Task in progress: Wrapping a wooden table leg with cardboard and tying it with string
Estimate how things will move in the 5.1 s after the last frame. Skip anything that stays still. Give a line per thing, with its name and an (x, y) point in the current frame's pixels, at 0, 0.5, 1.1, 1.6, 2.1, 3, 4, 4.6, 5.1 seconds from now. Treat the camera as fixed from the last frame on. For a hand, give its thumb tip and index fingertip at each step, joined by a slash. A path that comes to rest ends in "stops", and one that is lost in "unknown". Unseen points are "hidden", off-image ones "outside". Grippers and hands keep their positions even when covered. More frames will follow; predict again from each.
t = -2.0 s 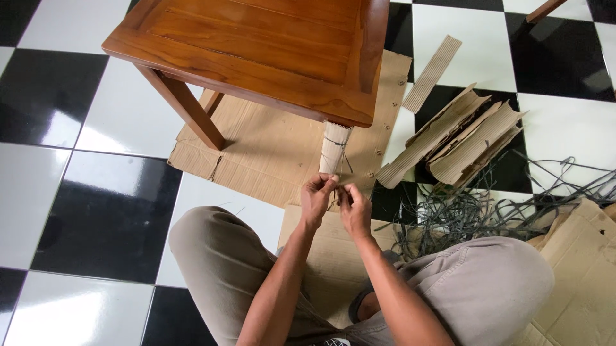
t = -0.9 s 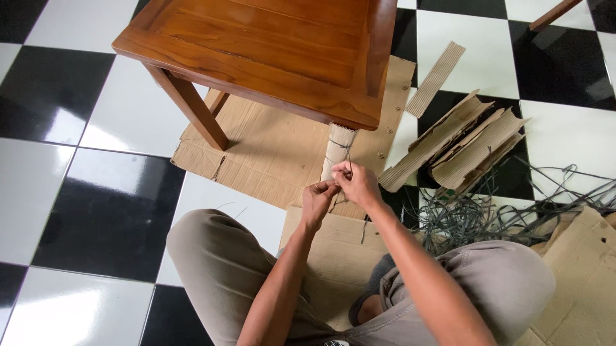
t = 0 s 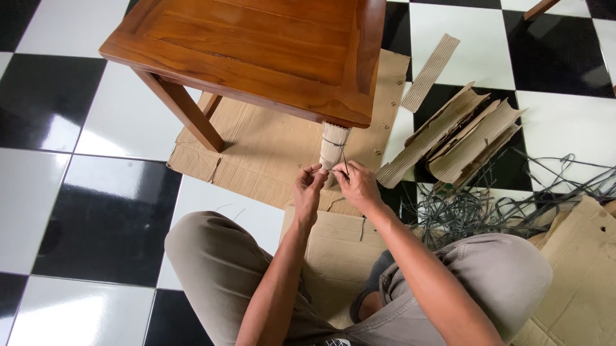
left hand: (325, 171)/(321, 167) (327, 174)/(330, 174) (334, 181)/(330, 178) (332, 179)/(331, 177) (324, 173)/(324, 173) (340, 176)/(339, 177) (338, 187)/(339, 180) (335, 174)/(336, 170) (332, 166)/(333, 169)
right hand: (337, 174)/(334, 173) (337, 175)/(339, 171) (341, 177)/(338, 176) (339, 179)/(337, 176) (352, 163)/(352, 162) (339, 187)/(334, 184) (340, 168)/(339, 165) stops

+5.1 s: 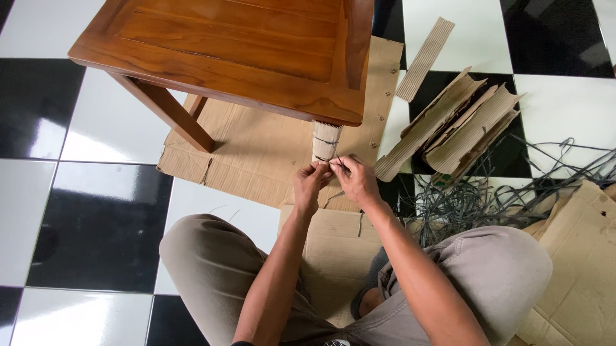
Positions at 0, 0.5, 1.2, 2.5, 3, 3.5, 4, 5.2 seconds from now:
left hand: (326, 164)/(327, 167) (327, 163)/(328, 165) (328, 167)/(327, 164) (297, 154)/(300, 155) (330, 166)/(334, 162) (332, 161)/(331, 160) (326, 160)/(325, 162) (342, 216)/(340, 213)
right hand: (334, 167)/(333, 165) (337, 164)/(334, 162) (335, 166)/(331, 163) (350, 153)/(354, 148) (354, 154)/(354, 149) (353, 154)/(352, 149) (363, 149)/(365, 145) (362, 223)/(356, 211)

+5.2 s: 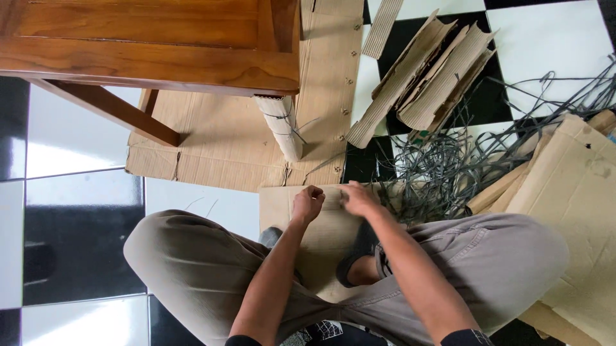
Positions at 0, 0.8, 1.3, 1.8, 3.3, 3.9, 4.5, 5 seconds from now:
dark tying string: hidden (313, 203) (323, 184) (327, 178) (307, 130) (305, 139) (303, 150) (293, 170)
left hand: (323, 197)/(321, 194) (310, 188)/(313, 191) (294, 172)/(298, 175) (279, 168)/(282, 166) (267, 131)/(269, 118) (282, 137)/(284, 133) (280, 162)/(283, 163) (292, 167)/(291, 169)
right hand: (343, 201)/(337, 189) (315, 215)/(313, 215) (348, 191)/(349, 187) (368, 183)/(366, 181) (322, 123)/(324, 131) (305, 132)/(308, 137) (315, 154)/(317, 159) (304, 176)/(304, 179)

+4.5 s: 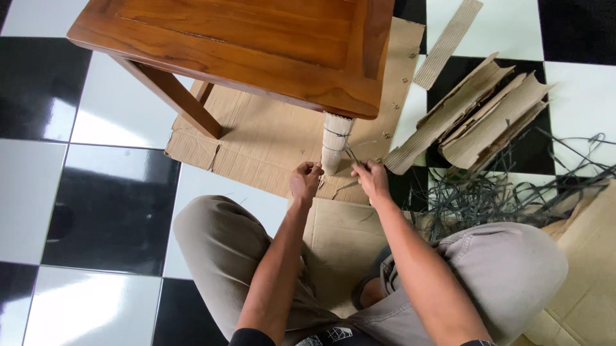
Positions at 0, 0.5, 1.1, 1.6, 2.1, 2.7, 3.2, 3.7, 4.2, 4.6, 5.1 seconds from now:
dark tying string: (347, 159) (336, 175) (334, 178) (332, 175) (337, 175) (334, 173) stops
left hand: (319, 166)/(320, 167) (329, 173)/(328, 174) (332, 176)/(331, 178) (338, 180)/(336, 179) (336, 177)/(334, 178) (333, 175)/(333, 179) (332, 173)/(332, 173) (336, 174)/(333, 172) (336, 178)/(334, 174) (337, 179)/(333, 178) (327, 177)/(326, 178)
right hand: (354, 164)/(354, 169) (342, 184)/(341, 187) (335, 187)/(335, 182) (329, 174)/(332, 172) (341, 177)/(342, 176) (341, 178)/(336, 174) (341, 175)/(339, 173) (340, 174)/(337, 170) (342, 178)/(336, 173) (344, 175)/(343, 171) (339, 173)/(339, 172)

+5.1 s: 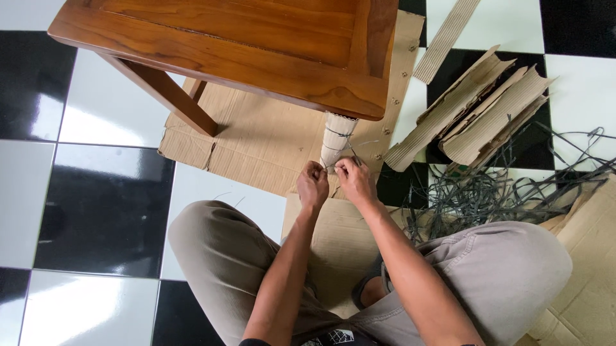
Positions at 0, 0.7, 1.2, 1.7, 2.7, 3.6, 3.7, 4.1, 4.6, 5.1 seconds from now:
dark tying string: (329, 169) (339, 160) (337, 160) stops
left hand: (324, 173)/(323, 174) (335, 176)/(337, 176) (332, 175)/(331, 176) (333, 174)/(331, 175) (336, 167)/(334, 170) (332, 166)/(331, 167) (332, 166)/(330, 167) (332, 166)/(332, 168) stops
right hand: (337, 170)/(337, 168) (345, 158)/(348, 157) (343, 162)/(347, 163) (337, 164)/(337, 161) (340, 169)/(335, 163) (340, 170)/(336, 165) (339, 170)/(338, 166) (339, 169)/(339, 166) (339, 170)/(336, 163) (340, 164)/(339, 164)

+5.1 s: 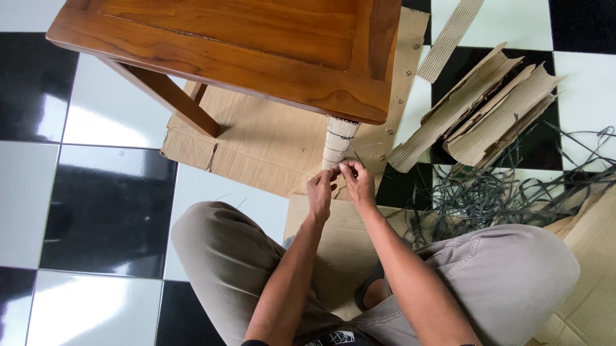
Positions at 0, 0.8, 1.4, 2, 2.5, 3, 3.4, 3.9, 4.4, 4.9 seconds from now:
left hand: (331, 170)/(338, 169) (336, 169)/(337, 170) (333, 167)/(336, 171) (334, 167)/(337, 170) (336, 166)/(338, 168) (333, 166)/(335, 168) (341, 168)/(340, 170) (339, 166)/(339, 167) (339, 170)/(339, 172) (333, 185)/(332, 186)
right hand: (342, 166)/(342, 166) (343, 166)/(342, 167) (343, 167)/(341, 166) (342, 166)/(342, 167) (348, 165)/(344, 168) (348, 167)/(345, 170) (344, 168)/(343, 173) (344, 172)/(342, 175) (340, 179)/(340, 180) (356, 201)/(356, 202)

